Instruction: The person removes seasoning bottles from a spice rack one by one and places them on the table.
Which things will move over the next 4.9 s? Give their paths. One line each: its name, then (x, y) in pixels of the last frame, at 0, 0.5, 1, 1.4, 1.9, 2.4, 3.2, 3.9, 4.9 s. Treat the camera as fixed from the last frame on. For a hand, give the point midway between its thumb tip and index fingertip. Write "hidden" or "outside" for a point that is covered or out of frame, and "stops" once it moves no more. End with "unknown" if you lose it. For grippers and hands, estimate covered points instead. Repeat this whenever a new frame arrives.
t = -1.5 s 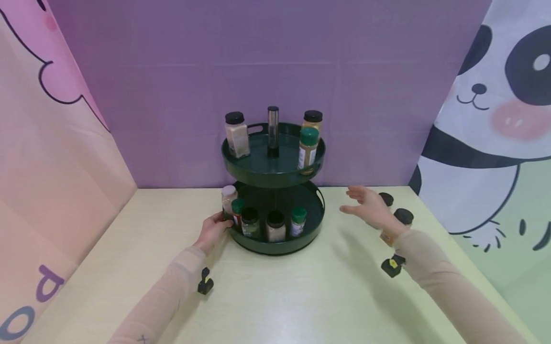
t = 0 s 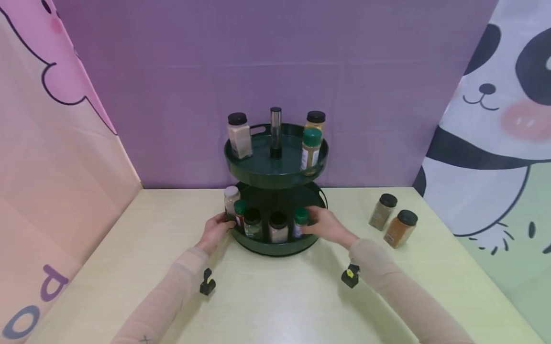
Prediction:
small green-capped bottle with white label: (300, 224) (301, 223) (301, 224) (304, 220) (318, 206) (344, 198) (367, 207) (374, 218) (370, 226)
right hand: (302, 218) (299, 223) (299, 223) (303, 219) (318, 204) (342, 196) (366, 204) (373, 215) (370, 223)

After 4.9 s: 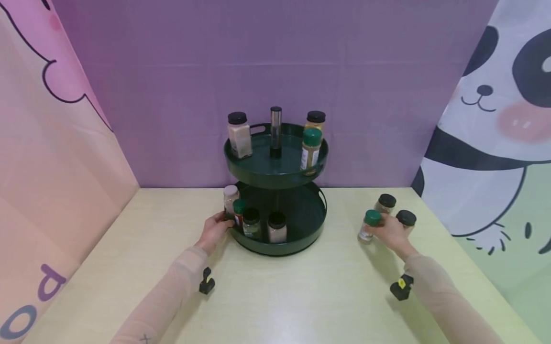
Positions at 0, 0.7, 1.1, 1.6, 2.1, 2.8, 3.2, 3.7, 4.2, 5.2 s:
right hand: (369, 223) (369, 225) (369, 223) (372, 208) (374, 194) (341, 196) (330, 203) (321, 209) stops

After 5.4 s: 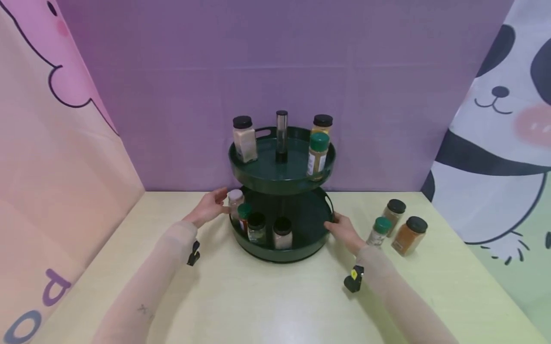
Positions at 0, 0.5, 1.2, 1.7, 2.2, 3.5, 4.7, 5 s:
white-capped pale seasoning bottle: (236, 204) (237, 204) (236, 204) (236, 204) (237, 199) (220, 192) (198, 196) (193, 197)
left hand: (231, 197) (240, 200) (241, 202) (241, 204) (240, 196) (223, 188) (200, 191) (195, 193)

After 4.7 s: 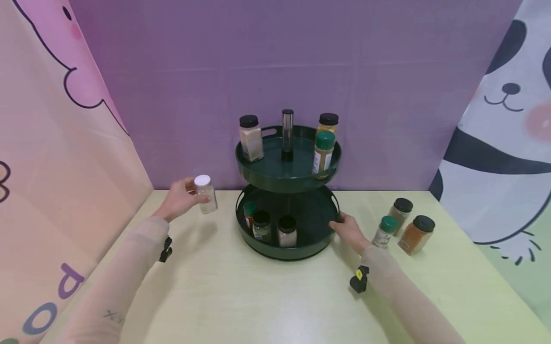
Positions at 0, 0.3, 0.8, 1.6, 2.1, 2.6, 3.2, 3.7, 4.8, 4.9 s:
white-capped pale seasoning bottle: (206, 194) (200, 195) (193, 200) (188, 211) (188, 218) stops
left hand: (208, 189) (203, 191) (195, 196) (189, 208) (188, 214) (188, 214) (186, 215) (186, 214) (197, 195) (202, 196)

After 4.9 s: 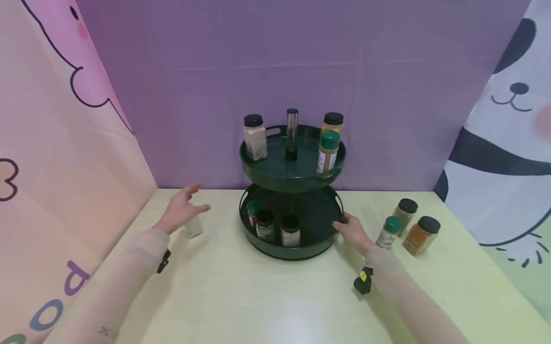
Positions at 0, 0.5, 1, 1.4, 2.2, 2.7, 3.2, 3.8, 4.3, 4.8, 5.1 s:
small green-capped red spice bottle: (253, 214) (253, 214) (253, 214) (254, 213) (254, 213) (253, 213) (250, 208) (243, 202) (235, 201) (225, 205) (221, 210)
left hand: (206, 195) (234, 203) (251, 207) (257, 209) (257, 215) (257, 214) (252, 207) (247, 199) (238, 198) (230, 202) (223, 205)

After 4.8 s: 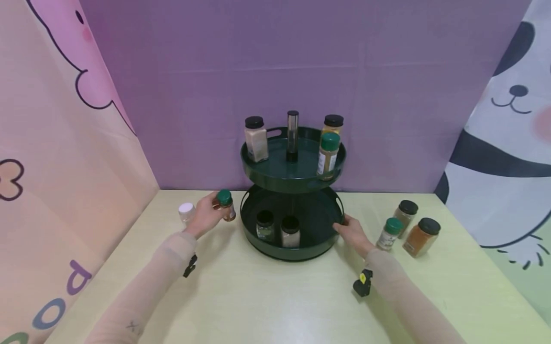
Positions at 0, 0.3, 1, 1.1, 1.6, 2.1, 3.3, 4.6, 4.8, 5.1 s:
small green-capped red spice bottle: (226, 205) (222, 210) (218, 218) (218, 219) stops
left hand: (231, 202) (224, 205) (220, 215) (220, 215) (219, 215) (219, 217) (218, 210) (238, 197) (245, 201) (255, 209)

